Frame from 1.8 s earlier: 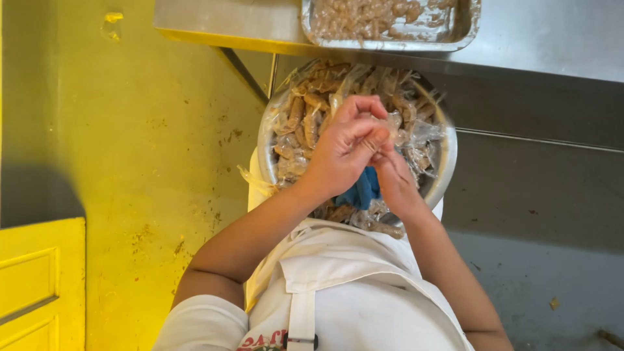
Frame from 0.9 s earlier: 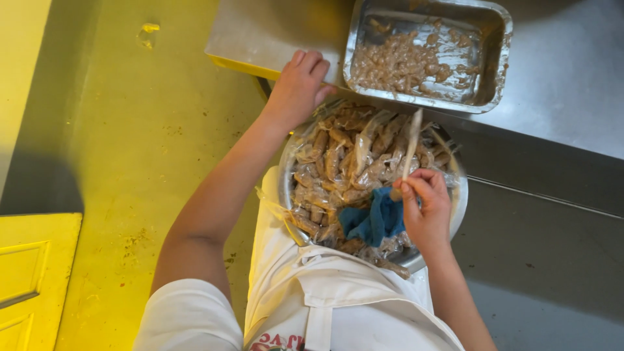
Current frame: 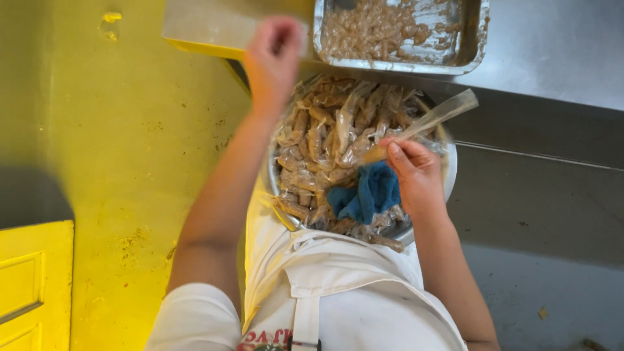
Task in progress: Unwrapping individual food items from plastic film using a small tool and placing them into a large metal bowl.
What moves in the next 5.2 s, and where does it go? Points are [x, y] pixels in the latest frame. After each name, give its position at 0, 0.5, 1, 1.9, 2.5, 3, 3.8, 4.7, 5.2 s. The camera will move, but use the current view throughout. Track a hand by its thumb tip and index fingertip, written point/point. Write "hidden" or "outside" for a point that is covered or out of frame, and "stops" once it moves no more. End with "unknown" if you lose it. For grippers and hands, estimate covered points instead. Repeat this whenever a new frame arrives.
plastic-wrapped sausage: [374, 154] [393, 145] [393, 180] [406, 182] [399, 208] [387, 201] hidden hidden hidden
plastic-wrapped sausage: hidden hidden hidden hidden hidden hidden [433, 145] [382, 204] [393, 189]
left hand: [302, 33]/[303, 26] [399, 146]/[399, 143] [394, 168]/[396, 158] [398, 176]/[401, 172] [387, 161]/[391, 158] [381, 185]/[381, 184] unknown
right hand: [391, 147]/[391, 143] [389, 149]/[389, 150] [384, 177]/[385, 170] [403, 177]/[411, 174] [405, 185]/[398, 186] [381, 193]/[375, 197] [432, 149]/[429, 146] [403, 178]/[401, 187] [392, 170]/[380, 176]

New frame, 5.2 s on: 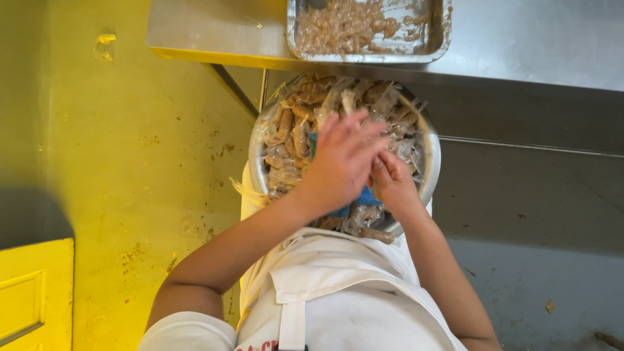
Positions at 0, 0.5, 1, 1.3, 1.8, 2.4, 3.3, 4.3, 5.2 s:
plastic-wrapped sausage: [374, 175] [391, 178] [423, 170] [382, 148] [329, 175] [369, 121] outside outside [369, 153]
left hand: [369, 145]/[386, 125] [379, 168]/[377, 162] [332, 104]/[330, 58] [383, 149]/[390, 156] [341, 115]/[343, 116] [259, 66]/[269, 64] [224, 8]/[227, 5] [226, 9]/outside [247, 41]/[239, 17]
right hand: [374, 159]/[364, 165] [398, 175]/[392, 181] [417, 159]/[410, 160] [386, 132]/[385, 131] [348, 160]/[346, 160] [399, 115]/[395, 114] outside outside [396, 137]/[388, 141]

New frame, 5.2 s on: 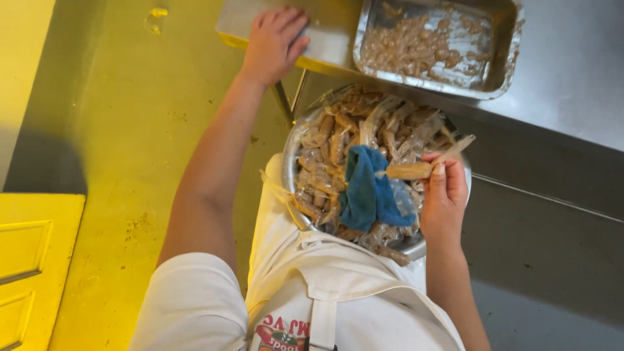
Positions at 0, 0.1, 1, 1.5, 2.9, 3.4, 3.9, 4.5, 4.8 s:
plastic-wrapped sausage: [409, 172] [411, 169] [405, 167] [396, 183] [388, 214] [386, 219] hidden hidden hidden
plastic-wrapped sausage: hidden hidden hidden hidden hidden hidden [391, 133] [431, 171] [407, 204]
blue cloth: [371, 191] [371, 191] [371, 191] [371, 191] [375, 200] [383, 190] [389, 202] stops
right hand: [440, 162]/[431, 164] [441, 160]/[432, 165] [430, 156]/[427, 153] [407, 179]/[406, 176] [391, 198]/[382, 200] [392, 200]/[382, 201] [389, 144]/[394, 138] [444, 174]/[421, 169] [419, 175]/[407, 175]

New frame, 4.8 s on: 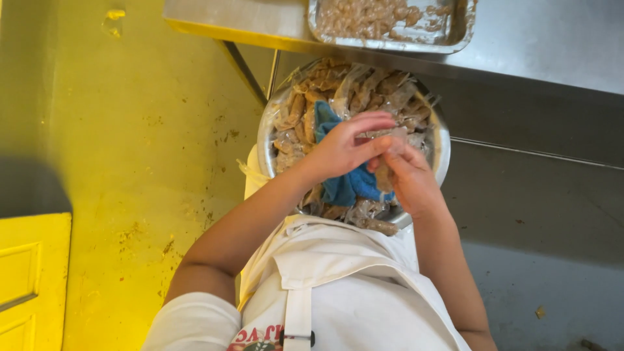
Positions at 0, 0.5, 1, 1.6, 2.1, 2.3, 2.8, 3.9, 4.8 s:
plastic-wrapped sausage: [384, 175] [367, 182] [369, 164] [444, 183] [406, 172] [402, 159] [372, 137] [358, 179] [359, 182]
left hand: [388, 149]/[394, 131] [357, 87]/[362, 96] [367, 149]/[370, 138] [331, 19]/[338, 16] [298, 54]/[336, 15] [323, 107]/[331, 78] [362, 134]/[367, 140] [358, 172]/[358, 166] [346, 135]/[345, 128]
right hand: [393, 144]/[381, 145] [379, 161]/[372, 164] [368, 154]/[359, 152] [451, 163]/[436, 176] [405, 157]/[394, 160] [395, 145]/[393, 149] [390, 121]/[386, 124] [364, 170]/[374, 162] [364, 163]/[358, 163]

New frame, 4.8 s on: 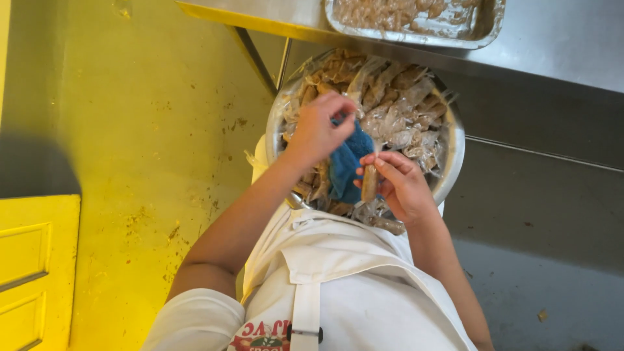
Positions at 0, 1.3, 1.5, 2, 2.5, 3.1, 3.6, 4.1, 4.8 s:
plastic-wrapped sausage: hidden [398, 108] [382, 131] [368, 173] [385, 168] [467, 171] [391, 143] [357, 149] [370, 140]
left hand: [358, 132]/[357, 125] [391, 45]/[394, 2] [400, 111]/[395, 110] [364, 63]/[371, 86] [382, 149]/[396, 132] [393, 52]/[394, 47] [391, 136]/[390, 109] [371, 97]/[373, 102] [278, 9]/outside
right hand: [374, 163]/[368, 162] [401, 101]/[397, 101] [403, 110]/[393, 110] [385, 145]/[379, 153] [381, 143]/[378, 155] [469, 158]/[453, 167] [396, 129]/[400, 131] [371, 144]/[373, 141] [393, 134]/[393, 132]

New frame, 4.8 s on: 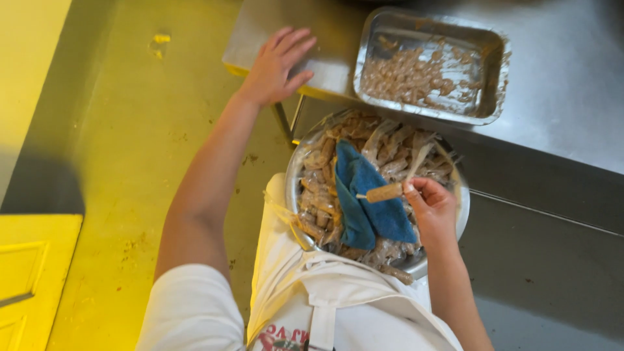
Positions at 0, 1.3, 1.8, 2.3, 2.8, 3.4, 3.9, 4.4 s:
plastic-wrapped sausage: [384, 193] [393, 182] [407, 193] [392, 213] [379, 220] [386, 231] [398, 220] hidden
blue cloth: [367, 201] [367, 201] [367, 201] [367, 201] [367, 201] [377, 221] [391, 211] [392, 223]
left hand: [312, 77]/[314, 46] [358, 104]/[360, 108] [407, 191]/[414, 187] [390, 212]/[390, 210] [389, 216]/[387, 215] [387, 214]/[387, 191] [385, 203]/[385, 178] [403, 100]/[402, 65]
right hand: [406, 190]/[406, 187] [416, 181]/[417, 178] [410, 193]/[412, 189] [396, 209]/[401, 204] [392, 218]/[387, 212] [385, 211]/[381, 216] [401, 206]/[394, 205] [417, 167]/[415, 166]

